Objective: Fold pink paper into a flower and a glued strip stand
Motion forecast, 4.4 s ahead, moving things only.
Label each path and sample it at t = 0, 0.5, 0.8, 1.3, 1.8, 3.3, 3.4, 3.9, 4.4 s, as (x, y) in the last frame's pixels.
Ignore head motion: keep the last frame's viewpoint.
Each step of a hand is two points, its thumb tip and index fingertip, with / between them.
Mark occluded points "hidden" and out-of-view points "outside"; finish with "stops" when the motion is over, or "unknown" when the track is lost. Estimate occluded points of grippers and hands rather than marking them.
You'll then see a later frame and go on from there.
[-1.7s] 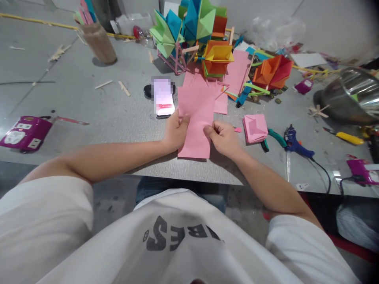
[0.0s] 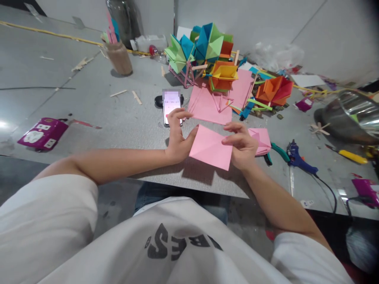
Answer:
pink paper sheet: (211, 147) (208, 132) (209, 140) (209, 143) (209, 151) (212, 141) (214, 142) (207, 147) (208, 153)
left hand: (201, 127)/(191, 120) (207, 131)/(201, 121) (209, 136)/(204, 128) (208, 133)/(205, 131) (199, 135)/(196, 135) (202, 152)/(207, 134) (205, 160)/(213, 139) (206, 156)/(214, 146) (210, 160)/(212, 152)
right hand: (221, 142)/(221, 144) (221, 139)/(218, 133) (217, 131)/(217, 131) (216, 134)/(216, 136) (223, 138)/(221, 136) (224, 137)/(221, 134) (225, 139)/(219, 135) (216, 151)/(216, 145) (219, 150)/(222, 146)

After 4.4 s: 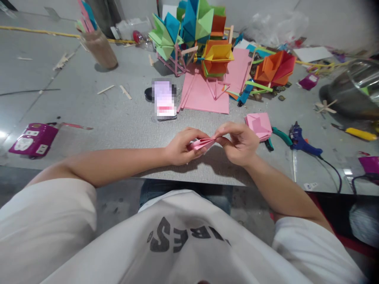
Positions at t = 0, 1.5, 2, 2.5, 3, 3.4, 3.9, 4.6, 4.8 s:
left hand: (207, 151)/(209, 143) (201, 139)/(200, 136) (203, 142)/(200, 138) (200, 139)/(203, 137) (200, 137)/(203, 135) (202, 139)/(204, 138) (203, 139)/(197, 139) (206, 145)/(206, 136) (205, 141)/(204, 137)
right hand: (215, 140)/(218, 135) (208, 141)/(211, 139) (211, 139)/(211, 143) (217, 134)/(215, 136) (216, 131)/(216, 132) (215, 134)/(214, 135) (211, 139)/(209, 139) (212, 136)/(209, 138) (214, 135)/(210, 137)

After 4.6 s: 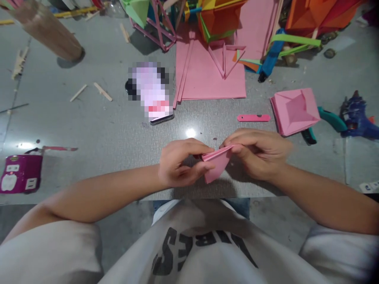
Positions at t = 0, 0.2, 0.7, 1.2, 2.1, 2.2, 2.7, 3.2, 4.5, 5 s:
pink paper sheet: (217, 162) (216, 158) (217, 160) (222, 160) (216, 131) (219, 131) (235, 120) (224, 111) (214, 142) (210, 141)
left hand: (220, 170)/(218, 153) (217, 159)/(215, 151) (215, 157)/(215, 157) (216, 155)/(215, 155) (200, 117)/(192, 128) (205, 120)/(194, 131) (228, 142)/(206, 150) (224, 142)/(210, 151) (209, 142)/(215, 141) (226, 167)/(194, 105)
right hand: (227, 149)/(223, 152) (231, 148)/(225, 151) (225, 155)/(224, 156) (230, 149)/(224, 152) (237, 123)/(238, 140) (242, 116)/(242, 133) (284, 76)/(252, 116) (212, 143)/(218, 153) (221, 141)/(216, 142) (207, 172)/(211, 146)

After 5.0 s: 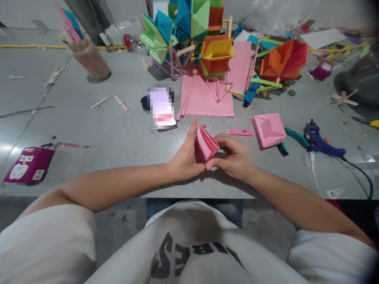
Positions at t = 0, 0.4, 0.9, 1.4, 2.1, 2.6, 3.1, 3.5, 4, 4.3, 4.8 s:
pink paper sheet: (206, 144) (211, 133) (206, 129) (208, 122) (197, 138) stops
left hand: (219, 168)/(195, 118) (202, 148)/(205, 131) (203, 142)/(198, 125) (194, 132)/(183, 112) (189, 148)/(192, 150) (200, 155)/(206, 152) (201, 156)/(208, 153) (198, 156)/(209, 151) (203, 168)/(214, 155) (205, 167)/(214, 155) (206, 172)/(215, 154)
right hand: (203, 167)/(206, 148) (215, 134)/(218, 133) (219, 137)/(222, 117) (231, 133)/(226, 135) (219, 138)/(216, 137) (216, 143)/(217, 118) (214, 138)/(220, 135) (222, 136)/(225, 141) (218, 159)/(228, 155) (216, 156)/(219, 155) (215, 155)/(212, 150)

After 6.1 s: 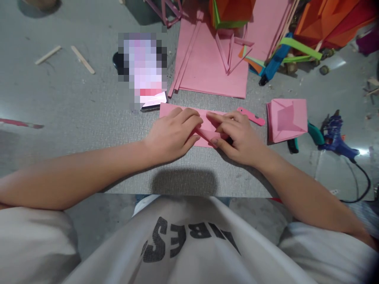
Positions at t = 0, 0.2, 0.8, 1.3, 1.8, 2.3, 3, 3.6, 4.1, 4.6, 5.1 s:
left hand: (196, 133)/(200, 124) (196, 133)/(200, 124) (193, 143)/(202, 137) (196, 151)/(204, 134) (197, 156)/(206, 133) (194, 155)/(210, 137) (199, 185)/(214, 142) (202, 180)/(215, 141) (202, 179)/(217, 141) (202, 178)/(216, 141) (204, 171)/(211, 133)
right hand: (210, 141)/(211, 138) (210, 140)/(214, 139) (207, 139)/(222, 138) (208, 137)/(224, 139) (210, 137)/(224, 139) (212, 138)/(222, 133) (228, 127)/(222, 128) (209, 130)/(206, 112) (216, 138)/(227, 133) (214, 131)/(222, 125) (223, 132)/(228, 134)

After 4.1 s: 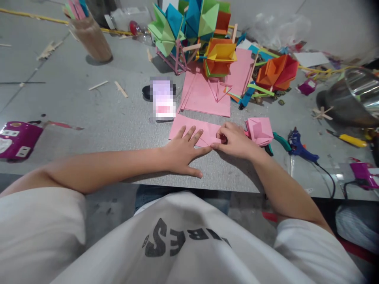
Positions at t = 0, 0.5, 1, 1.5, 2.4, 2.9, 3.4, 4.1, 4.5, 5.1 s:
pink paper sheet: (196, 131) (195, 132) (197, 132) (202, 133) (212, 151) (211, 150) (216, 158) (218, 161) stops
left hand: (201, 178)/(212, 147) (201, 178)/(211, 147) (203, 171)/(207, 141) (199, 140)/(203, 138) (197, 148)/(191, 145) (202, 157)/(203, 154) (199, 159)/(202, 160) (202, 156)/(203, 158) stops
right hand: (211, 145)/(219, 141) (210, 139)/(216, 135) (216, 140)/(221, 142) (236, 144)/(242, 117) (211, 146)/(211, 144) (213, 156)/(206, 157) (214, 147)/(215, 145) (218, 152)/(212, 152) (220, 154)/(217, 159) (209, 147)/(210, 151)

